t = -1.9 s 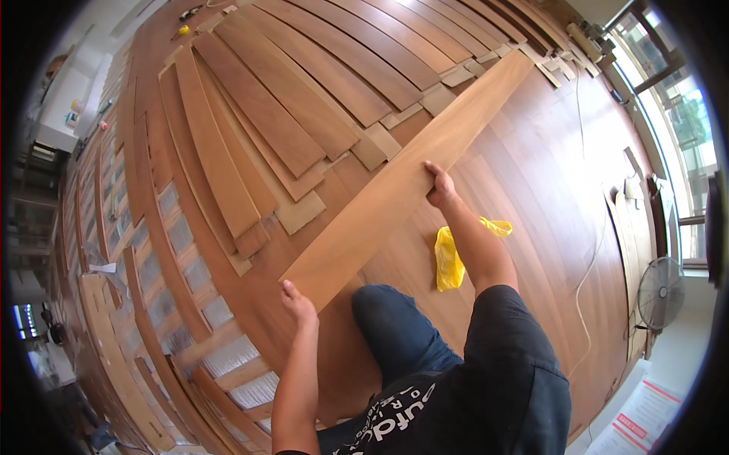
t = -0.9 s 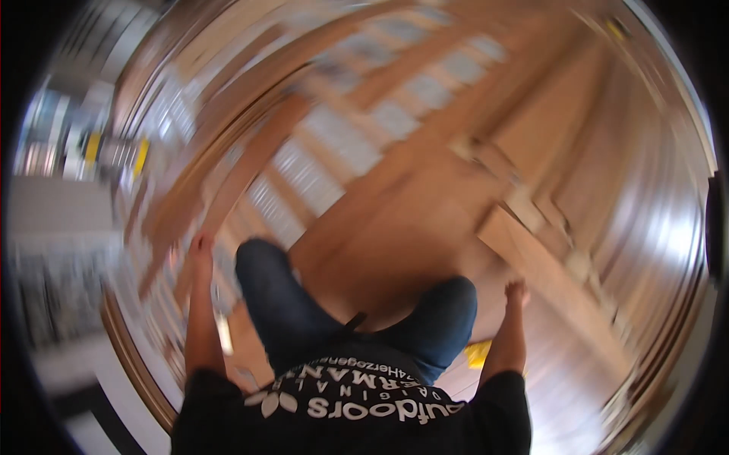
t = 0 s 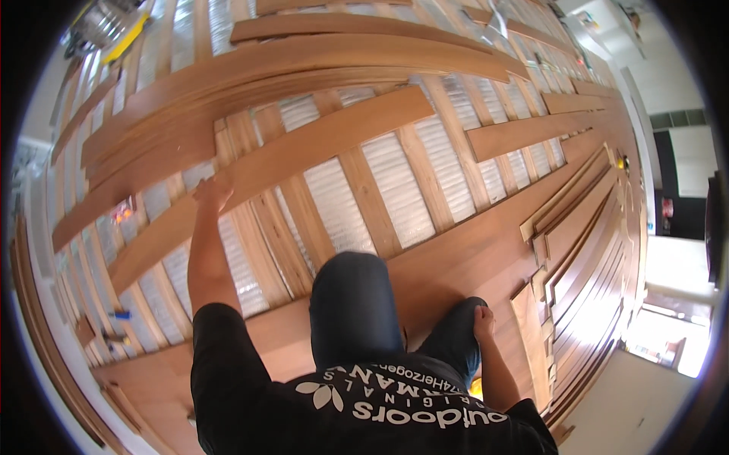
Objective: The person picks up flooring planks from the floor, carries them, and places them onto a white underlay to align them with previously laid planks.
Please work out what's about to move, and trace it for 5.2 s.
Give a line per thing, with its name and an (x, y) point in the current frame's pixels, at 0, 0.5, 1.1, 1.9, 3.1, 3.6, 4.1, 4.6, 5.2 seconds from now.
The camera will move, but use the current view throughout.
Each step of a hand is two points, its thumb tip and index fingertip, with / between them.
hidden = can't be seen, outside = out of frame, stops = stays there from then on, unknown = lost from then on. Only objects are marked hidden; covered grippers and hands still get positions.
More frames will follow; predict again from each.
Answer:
long reddish-brown wooden plank: (260, 168) (289, 165) (428, 197) (457, 192) (437, 204) (450, 193) stops
left hand: (239, 192)/(225, 177) (230, 195)/(215, 196) (333, 234)/(318, 241) (399, 216)/(377, 215) (363, 239)/(357, 237) (310, 304)/(306, 296) (299, 321)/(293, 304) outside outside
right hand: (481, 312)/(483, 313) (435, 298)/(437, 294) (343, 281)/(334, 266) (494, 288)/(497, 281) (480, 316)/(481, 310) (482, 314)/(482, 309) (474, 348)/(479, 340) (494, 452)/(491, 446) (577, 430)/(575, 421)

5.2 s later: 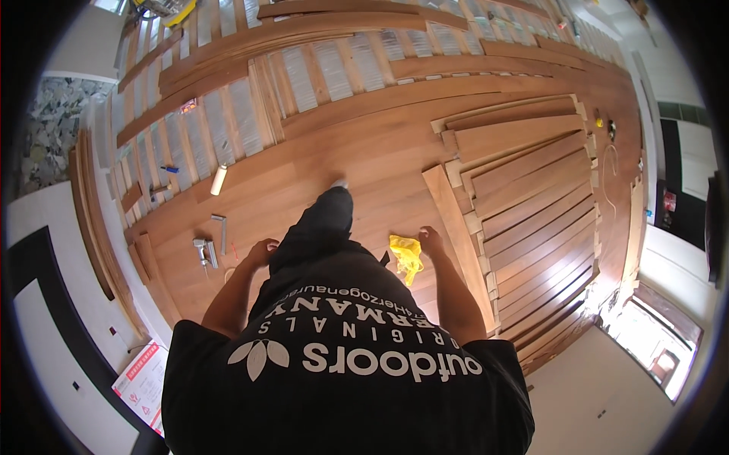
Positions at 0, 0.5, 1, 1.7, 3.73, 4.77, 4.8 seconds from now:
left hand: (279, 248)/(279, 243) (332, 173)/(329, 171) (370, 119)/(367, 119) (427, 26)/(427, 29) (607, 49)/(606, 50) (654, 119)/(654, 120) (655, 121)/(655, 121)
right hand: (420, 234)/(421, 229) (453, 224)/(451, 222) (483, 138)/(480, 140) (533, 110)/(529, 114) (636, 112)/(633, 114) (631, 94)/(629, 92) (630, 93)/(628, 91)

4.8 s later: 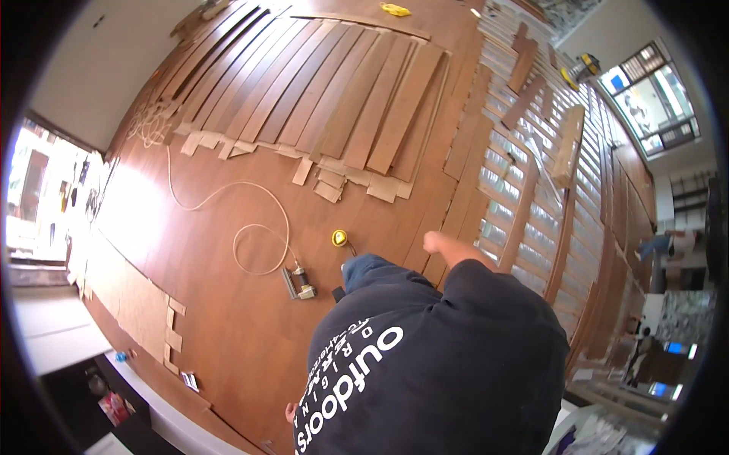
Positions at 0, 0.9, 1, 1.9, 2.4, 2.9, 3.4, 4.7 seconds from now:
pneumatic nail gun: (298, 283) (298, 283) (298, 283) (314, 274) (340, 320) (411, 304) (480, 259) (483, 263)
beige air hose: (253, 184) (253, 184) (253, 184) (301, 197) (337, 216) (347, 225) (393, 211) (440, 188)
white glue bottle with red cap: (499, 294) (499, 294) (499, 294) (499, 294) (499, 294) (499, 294) (499, 294) (519, 280)
left hand: (302, 380)/(300, 380) (247, 307)/(248, 305) (245, 311)/(246, 310) (259, 329)/(259, 330) (330, 327)/(334, 317) (419, 316)/(415, 309) (487, 281)/(479, 265) (503, 268)/(496, 259)
right hand: (442, 240)/(446, 241) (336, 310)/(339, 308) (330, 324)/(332, 322) (317, 274)/(321, 270) (354, 326)/(357, 320) (422, 309)/(421, 304) (519, 300)/(521, 299) (521, 280)/(517, 277)

